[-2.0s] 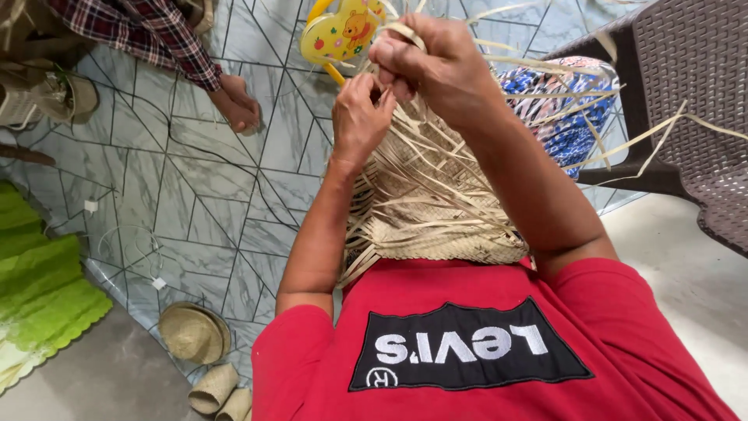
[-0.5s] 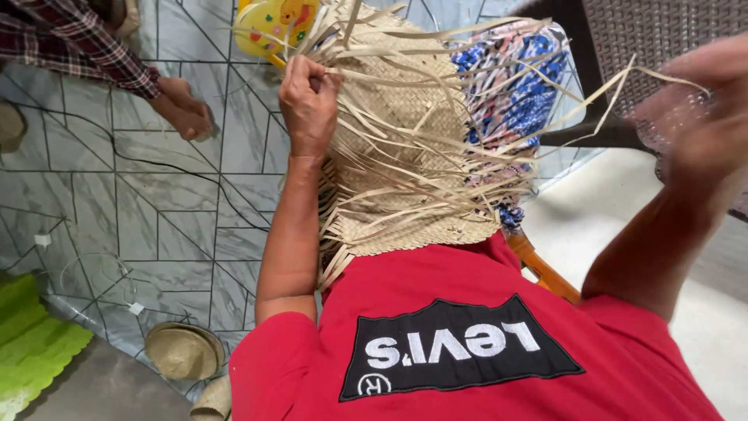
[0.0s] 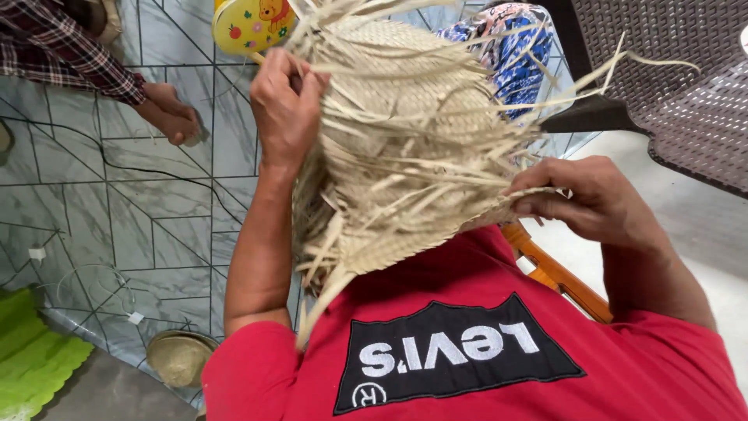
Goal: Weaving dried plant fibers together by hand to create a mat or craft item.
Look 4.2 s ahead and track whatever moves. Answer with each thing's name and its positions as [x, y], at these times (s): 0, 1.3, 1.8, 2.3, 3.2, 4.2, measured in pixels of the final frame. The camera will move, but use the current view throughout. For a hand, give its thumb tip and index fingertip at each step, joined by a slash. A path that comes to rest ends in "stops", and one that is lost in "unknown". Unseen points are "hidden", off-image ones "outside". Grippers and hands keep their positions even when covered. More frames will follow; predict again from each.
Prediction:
left hand: [318, 72]/[302, 86] [289, 31]/[295, 43] [317, 116]/[317, 125] [319, 105]/[312, 106] [325, 121]/[325, 108] [323, 104]/[323, 87]
right hand: [522, 211]/[513, 195] [350, 157]/[352, 156] [348, 98]/[338, 88] [357, 89]/[337, 96] [348, 86]/[343, 93] [344, 88]/[343, 92]

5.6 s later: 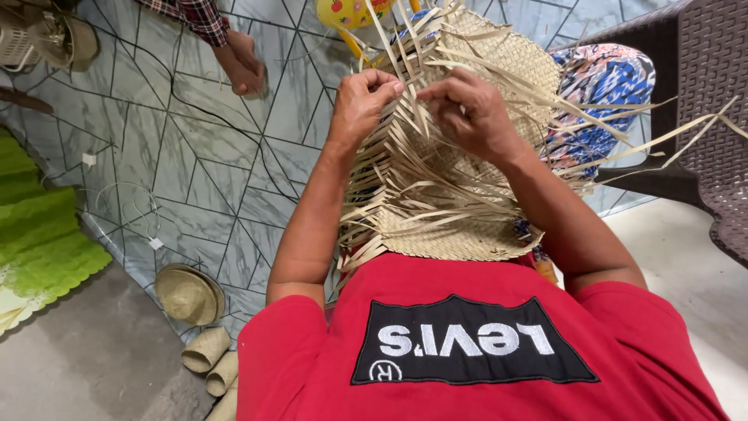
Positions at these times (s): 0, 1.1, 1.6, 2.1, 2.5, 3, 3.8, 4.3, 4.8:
right hand: [435, 97]/[423, 98] [391, 59]/[392, 70] [408, 103]/[408, 109] [426, 81]/[427, 94] [404, 93]/[426, 102] [393, 48]/[399, 68] [401, 49]/[398, 50] [413, 58]/[417, 66] [401, 57]/[414, 69]

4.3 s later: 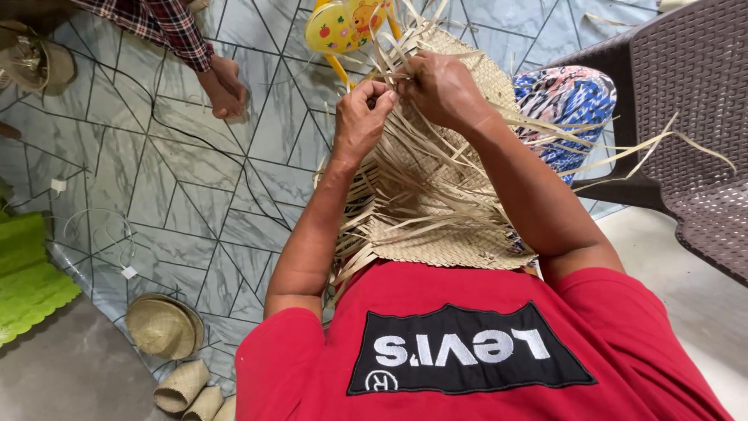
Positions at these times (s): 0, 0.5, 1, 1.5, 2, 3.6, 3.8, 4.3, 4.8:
left hand: [392, 95]/[390, 99] [387, 94]/[389, 104] [397, 86]/[388, 103] [394, 89]/[391, 100] [394, 92]/[384, 102] [403, 87]/[395, 89] [401, 83]/[391, 88] [330, 13]/[332, 25] [369, 95]/[373, 90]
right hand: [403, 80]/[406, 87] [394, 78]/[406, 89] [436, 89]/[427, 98] [415, 104]/[418, 118] [396, 71]/[401, 67] unknown

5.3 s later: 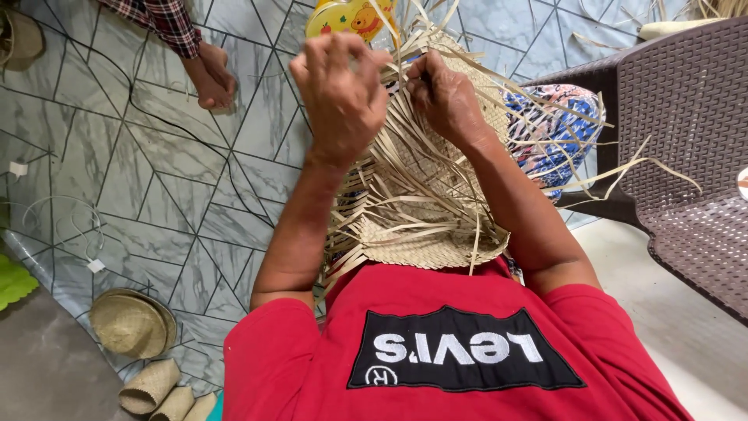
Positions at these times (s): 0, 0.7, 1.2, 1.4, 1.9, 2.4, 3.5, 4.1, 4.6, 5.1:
left hand: [375, 73]/[379, 59] [406, 95]/[408, 72] [355, 101]/[349, 110] [235, 107]/[233, 104] [405, 88]/[388, 85] [393, 88]/[389, 93] [382, 94]/[383, 96] [376, 91]/[381, 92] [385, 89]/[384, 93] [392, 92]/[393, 97]
right hand: [420, 80]/[414, 82] [425, 75]/[422, 77] [417, 80]/[416, 82] [419, 78]/[415, 81] [410, 82]/[408, 78] [417, 104]/[407, 84] [401, 86]/[410, 98] [395, 100]/[405, 108] [412, 85]/[407, 90] [410, 109]/[415, 111]

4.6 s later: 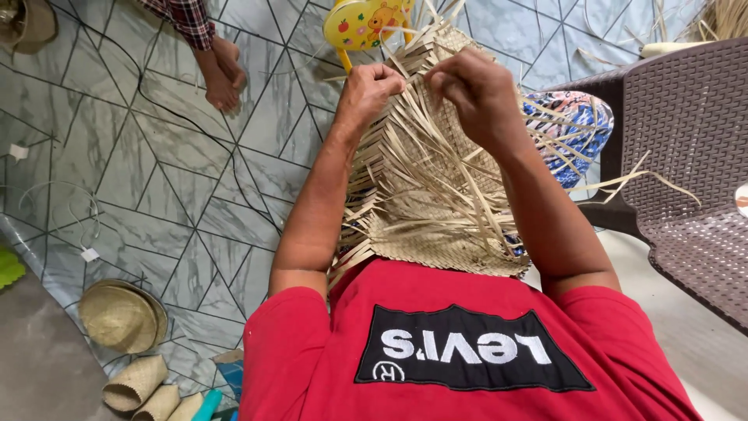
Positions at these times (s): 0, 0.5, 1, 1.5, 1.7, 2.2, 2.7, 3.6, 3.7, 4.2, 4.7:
left hand: [404, 84]/[402, 88] [412, 87]/[412, 92] [408, 93]/[407, 94] [412, 86]/[412, 89] [413, 85]/[411, 86] [410, 82]/[409, 87] [418, 78]/[411, 90] [425, 86]/[412, 85] [422, 84]/[412, 82] [410, 69]/[400, 84] [432, 81]/[413, 84]
right hand: [435, 77]/[430, 82] [429, 103]/[433, 105] [435, 23]/[426, 41] [432, 61]/[424, 67] [431, 69]/[426, 69] [420, 57]/[433, 56] [447, 88]/[456, 89] [438, 44]/[447, 75] [460, 19]/[464, 48] [491, 54]/[521, 34] [456, 100]/[458, 92]

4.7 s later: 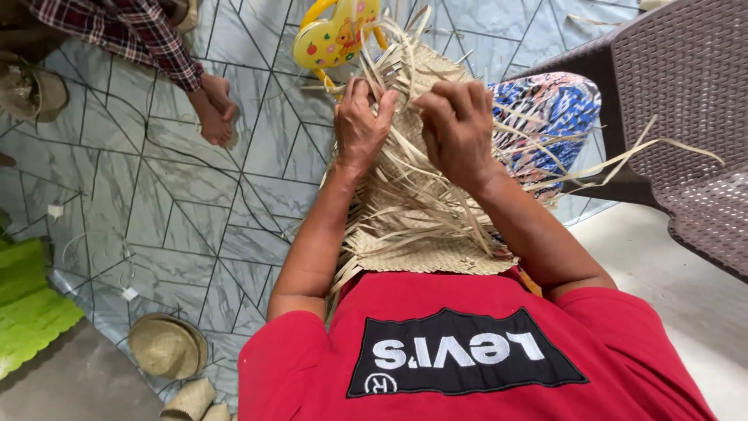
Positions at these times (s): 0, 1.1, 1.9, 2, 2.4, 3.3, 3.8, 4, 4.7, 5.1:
partly woven straw mat: [421, 166] [426, 174] [418, 170] [416, 169] [434, 176] [431, 175] [427, 175] [424, 173] [420, 173] [414, 176]
left hand: [392, 92]/[374, 98] [350, 19]/[350, 23] [395, 103]/[366, 106] [395, 101]/[367, 105] [398, 108]/[369, 109] [399, 98]/[362, 99] [364, 88]/[358, 95] [359, 97]/[356, 90] [357, 90]/[353, 86] [359, 92]/[368, 96]
right hand: [414, 109]/[413, 102] [396, 120]/[396, 97] [406, 135]/[400, 111] [414, 137]/[405, 117] [536, 185]/[534, 181] [398, 108]/[392, 99] [396, 90]/[394, 92] [394, 87]/[391, 90] [394, 90]/[387, 89] [408, 92]/[391, 93]

